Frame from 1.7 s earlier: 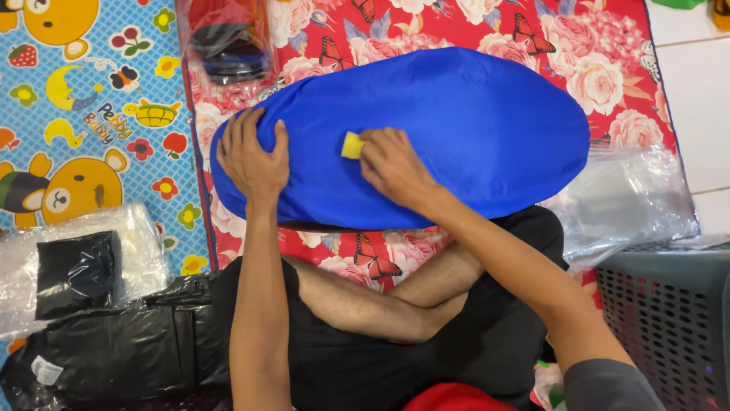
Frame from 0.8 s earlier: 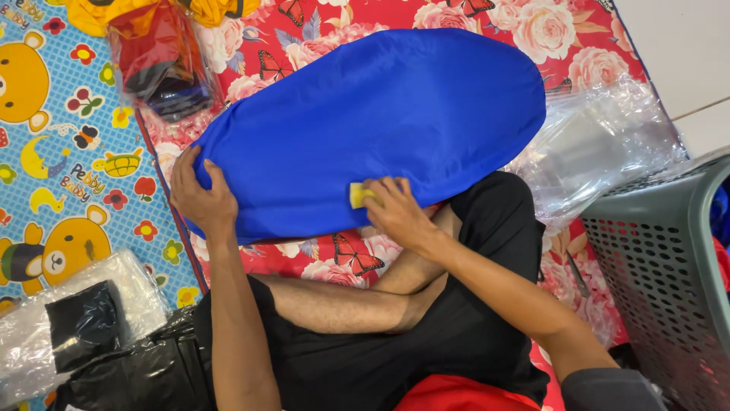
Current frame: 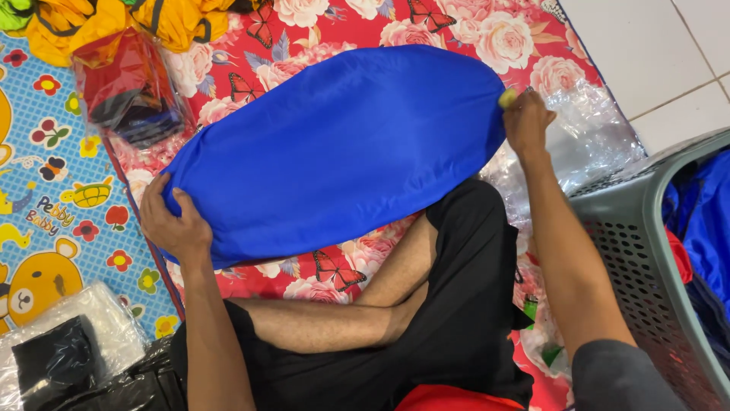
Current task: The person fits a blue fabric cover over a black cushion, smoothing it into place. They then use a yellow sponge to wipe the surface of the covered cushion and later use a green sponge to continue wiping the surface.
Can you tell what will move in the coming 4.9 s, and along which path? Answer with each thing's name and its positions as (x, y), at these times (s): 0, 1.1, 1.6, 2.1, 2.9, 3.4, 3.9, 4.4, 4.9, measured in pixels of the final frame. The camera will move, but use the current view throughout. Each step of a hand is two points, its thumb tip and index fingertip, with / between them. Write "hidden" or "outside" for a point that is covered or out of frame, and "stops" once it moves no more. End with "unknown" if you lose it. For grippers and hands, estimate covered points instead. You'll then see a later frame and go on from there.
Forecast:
yellow sponge: (508, 99) (441, 70) (528, 122) (529, 221) (524, 268) stops
green sponge: (530, 308) (530, 308) (530, 308) (530, 308) (530, 308) (530, 308) (546, 325) (563, 342) (566, 298)
left hand: (176, 189)/(170, 176) (173, 192)/(167, 176) (174, 198)/(169, 181) (161, 215)/(154, 199) (133, 229)/(138, 240) (127, 229)/(135, 243) (135, 227)/(127, 244) (138, 223)/(142, 230) (272, 162)/(280, 157)
right hand: (513, 111)/(515, 110) (448, 80)/(448, 74) (535, 130)/(539, 127) (545, 232)/(551, 224) (572, 282)/(569, 274) (507, 312)/(497, 299) (533, 336)/(539, 340) (565, 355)/(565, 349) (586, 304)/(587, 301)

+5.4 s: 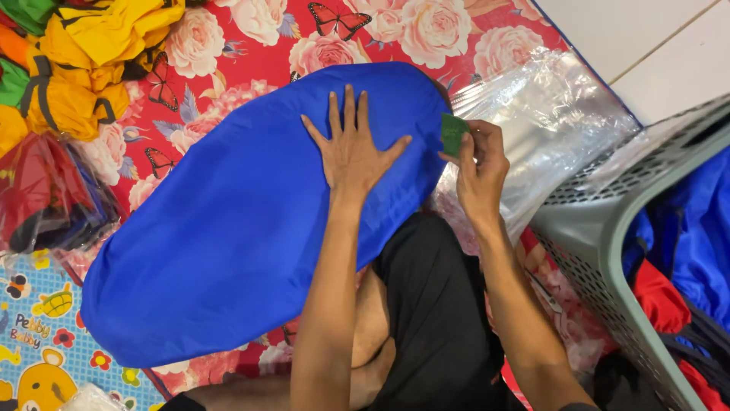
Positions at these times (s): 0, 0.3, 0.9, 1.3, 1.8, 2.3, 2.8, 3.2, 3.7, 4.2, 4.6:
green sponge: (454, 135) (413, 101) (395, 108) (400, 90) (388, 92) (370, 118) (374, 135) (395, 115) (394, 133) (371, 138) (365, 115)
left hand: (407, 136)/(363, 95) (413, 139)/(362, 90) (417, 141)/(363, 91) (415, 141)/(359, 90) (415, 147)/(359, 90) (412, 150)/(359, 92) (388, 138)/(359, 91) (421, 154)/(357, 92) (380, 141)/(352, 94) (353, 143)/(338, 100) (349, 147)/(336, 101)
right hand: (469, 135)/(469, 124) (426, 110)/(420, 100) (399, 125)/(397, 110) (403, 105)/(403, 92) (399, 103)/(394, 95) (382, 129)/(375, 120) (386, 146)/(380, 138) (406, 121)/(401, 117) (408, 141)/(401, 135) (372, 161)/(365, 151) (380, 124)/(372, 121)

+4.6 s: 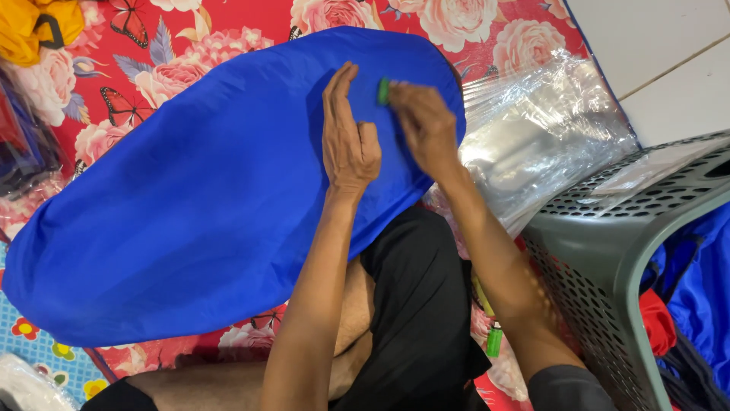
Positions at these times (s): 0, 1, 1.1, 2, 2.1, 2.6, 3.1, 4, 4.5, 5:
green sponge: (384, 91) (488, 149) (484, 186) (492, 340) stops
left hand: (360, 125)/(354, 69) (362, 128)/(362, 80) (358, 118)/(364, 80) (177, 306)/(182, 312) (87, 318)/(84, 320) (65, 327)/(86, 312) (86, 338)/(119, 324) (87, 343)/(111, 324) (92, 338)/(101, 316) (21, 318)/(54, 315)
right hand: (397, 105)/(388, 99) (504, 150)/(501, 143) (509, 189)/(502, 185) (490, 343)/(486, 334) (495, 333)/(492, 317) (433, 251)/(447, 247) (475, 104)/(476, 115) (471, 125)/(472, 130) (465, 92)/(467, 98) (462, 78)/(458, 69)

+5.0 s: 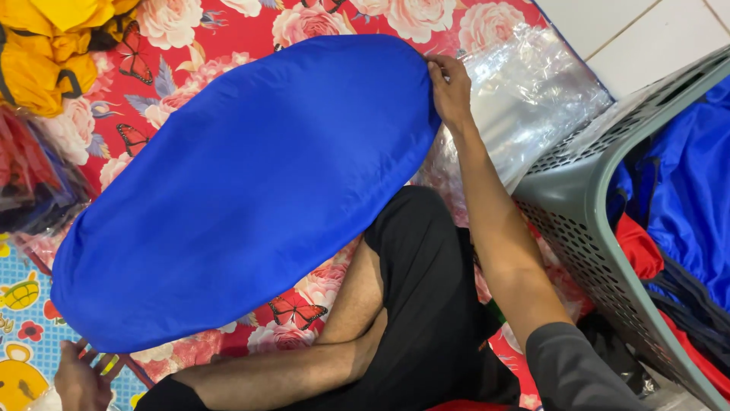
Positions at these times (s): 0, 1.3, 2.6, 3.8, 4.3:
cushion with blue fabric cover: (249, 191) (209, 236) (209, 229) stops
left hand: (63, 341)/(92, 337) (5, 382)/(22, 376) (372, 134)/(359, 105) (355, 126)/(342, 106) (357, 125)/(346, 106)
right hand: (432, 62)/(428, 55) (376, 133)/(380, 117) (460, 253)/(459, 248) (515, 286)/(517, 281) (519, 314)/(523, 316)

